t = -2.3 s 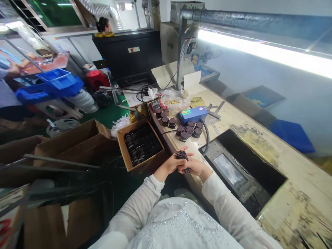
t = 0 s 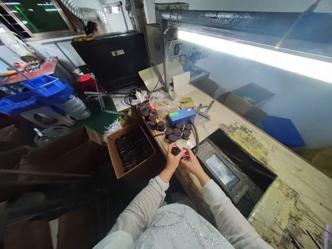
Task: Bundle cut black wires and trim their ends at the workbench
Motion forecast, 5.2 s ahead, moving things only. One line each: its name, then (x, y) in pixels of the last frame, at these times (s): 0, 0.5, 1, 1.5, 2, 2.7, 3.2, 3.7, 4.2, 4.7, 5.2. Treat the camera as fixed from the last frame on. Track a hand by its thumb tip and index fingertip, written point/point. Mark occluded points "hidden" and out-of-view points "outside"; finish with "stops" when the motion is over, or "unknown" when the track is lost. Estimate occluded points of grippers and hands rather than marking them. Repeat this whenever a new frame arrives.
bundle of cut black wires: (176, 151) (180, 155) (179, 156) (178, 157) (178, 157) (178, 157) (178, 154) (179, 156) (182, 157) (181, 160) (178, 155)
left hand: (183, 152)/(176, 145) (185, 155)/(180, 145) (186, 157)/(179, 145) (186, 157)/(177, 142) (185, 156)/(174, 140) (185, 155)/(174, 141) (183, 153)/(175, 141) (183, 152)/(177, 146) (188, 160)/(177, 145) (189, 162)/(184, 147) (186, 154)/(179, 144)
right hand: (181, 161)/(182, 149) (181, 162)/(182, 149) (185, 165)/(177, 149) (183, 166)/(177, 150) (184, 166)/(175, 151) (185, 167)/(174, 153) (182, 163)/(183, 152) (177, 164)/(175, 154) (180, 168)/(178, 164) (180, 173)/(178, 167) (182, 161)/(186, 149)

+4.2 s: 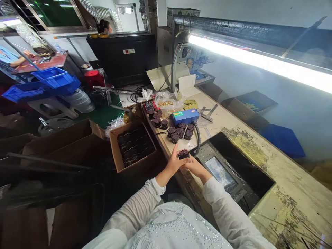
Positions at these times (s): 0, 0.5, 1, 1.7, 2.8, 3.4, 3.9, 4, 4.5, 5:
left hand: (189, 158)/(179, 144) (190, 160)/(185, 146) (187, 152)/(181, 143) (187, 156)/(182, 144) (187, 158)/(181, 145) (185, 158)/(183, 146) (186, 151)/(184, 150) (185, 150)/(183, 149) (189, 152)/(183, 149) (190, 160)/(190, 148)
right hand: (181, 166)/(179, 161) (181, 170)/(179, 165) (183, 159)/(188, 149) (184, 162)/(186, 147) (185, 168)/(177, 153) (185, 165)/(180, 150) (180, 161)/(183, 150) (179, 160)/(181, 149) (181, 160)/(178, 153) (181, 169)/(180, 166)

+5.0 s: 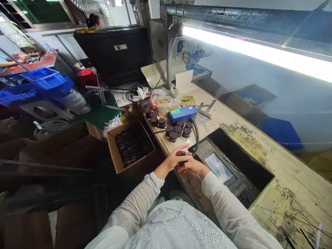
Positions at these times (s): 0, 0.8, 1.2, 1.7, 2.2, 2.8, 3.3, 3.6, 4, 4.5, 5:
bundle of cut black wires: (181, 156) (181, 153) (181, 154) (179, 158) (180, 157) (181, 155) (178, 156) (169, 158) (140, 167) (91, 185) (69, 190)
left hand: (189, 159)/(188, 146) (187, 153)/(183, 145) (186, 156)/(183, 146) (186, 157)/(182, 145) (186, 157)/(182, 146) (186, 157)/(182, 148) (185, 158)/(181, 152) (175, 159)/(170, 155) (146, 167)/(142, 163) (94, 188)/(104, 174) (71, 193)/(82, 180)
right hand: (180, 169)/(179, 165) (180, 160)/(184, 146) (184, 161)/(184, 146) (183, 165)/(175, 150) (185, 165)/(177, 150) (187, 163)/(180, 148) (181, 167)/(178, 155) (167, 172)/(164, 164) (138, 183)/(135, 174) (88, 203)/(97, 196) (66, 210)/(74, 200)

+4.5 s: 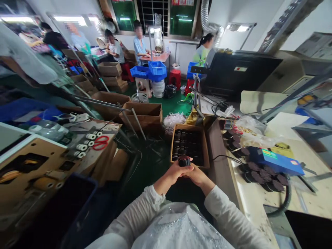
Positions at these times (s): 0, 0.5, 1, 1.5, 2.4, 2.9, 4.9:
bundle of cut black wires: (184, 162) (170, 153) (169, 152) (181, 154) (191, 146) (194, 144) hidden
left hand: (193, 168)/(191, 159) (174, 157)/(178, 152) (174, 155)/(173, 155) (186, 152)/(184, 152) (196, 145)/(192, 144) (200, 143)/(194, 143) unknown
right hand: (180, 173)/(181, 172) (165, 165)/(167, 161) (166, 163)/(164, 161) (178, 161)/(178, 156) (257, 128)/(254, 129) (253, 127)/(251, 128) unknown

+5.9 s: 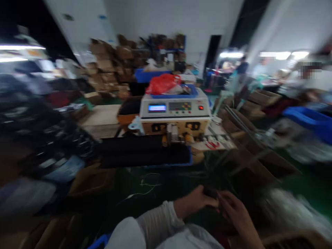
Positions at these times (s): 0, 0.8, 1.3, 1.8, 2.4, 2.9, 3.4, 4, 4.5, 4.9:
bundle of cut black wires: (211, 194) (258, 232) outside outside outside outside hidden hidden hidden hidden
rubber band: hidden (254, 231) outside outside outside outside hidden hidden hidden hidden
left hand: (220, 208)/(219, 208) (269, 245)/(263, 236) outside outside outside outside unknown
right hand: (218, 196)/(218, 200) outside/(255, 204) outside outside outside unknown

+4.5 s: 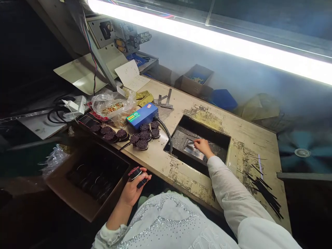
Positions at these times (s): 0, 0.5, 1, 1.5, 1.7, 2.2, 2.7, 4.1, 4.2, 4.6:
bundle of cut black wires: (138, 177) (139, 178) (139, 178) (141, 178) (143, 177) (146, 179) (147, 180) (171, 161) (178, 158) (191, 148)
flat metal tool: (189, 145) (193, 147) (206, 153) (188, 130) (174, 126) (171, 122) stops
rubber band: (137, 176) (138, 176) (139, 176) (141, 176) (143, 175) (145, 177) (148, 182) hidden hidden hidden
left hand: (146, 174)/(145, 171) (146, 175)/(146, 171) (147, 175)/(147, 171) (149, 176)/(148, 172) (151, 175)/(151, 171) (155, 181)/(155, 175) (159, 187)/(155, 183) (179, 161)/(179, 150) (182, 165)/(176, 150) (168, 165)/(165, 155)
right hand: (196, 144)/(193, 143) (201, 147)/(198, 146) (214, 153)/(212, 153) (198, 132)/(196, 131) (179, 123)/(178, 122) (151, 168)/(146, 155) (143, 185)/(139, 170) (178, 158)/(179, 161) (184, 154)/(184, 157) (191, 145)/(192, 147)

